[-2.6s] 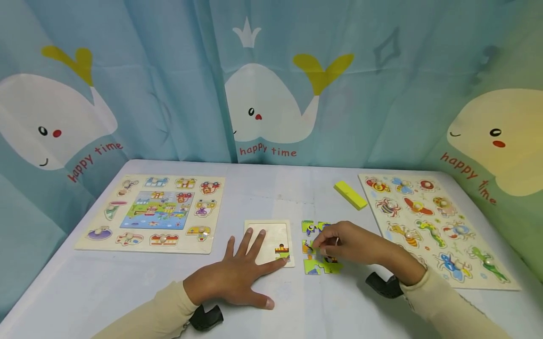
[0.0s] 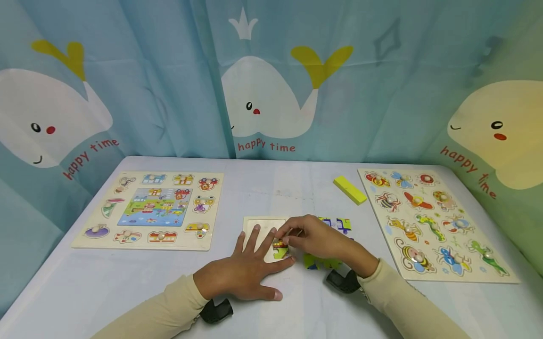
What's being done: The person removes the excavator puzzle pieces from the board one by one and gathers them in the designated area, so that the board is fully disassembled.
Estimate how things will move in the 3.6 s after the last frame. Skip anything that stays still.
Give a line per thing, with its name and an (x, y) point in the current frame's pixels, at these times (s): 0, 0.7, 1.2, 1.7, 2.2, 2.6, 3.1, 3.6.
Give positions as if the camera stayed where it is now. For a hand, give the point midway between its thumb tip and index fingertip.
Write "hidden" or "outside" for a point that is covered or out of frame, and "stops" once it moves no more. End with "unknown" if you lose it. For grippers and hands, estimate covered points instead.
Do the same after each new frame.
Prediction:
green and orange jigsaw piece: (280, 250) (279, 250) (279, 250) (281, 247) (299, 240) (314, 244) (332, 250) (349, 258)
right hand: (291, 241) (291, 248) (289, 248) (292, 242) (309, 234) (324, 239) (342, 247) (356, 253)

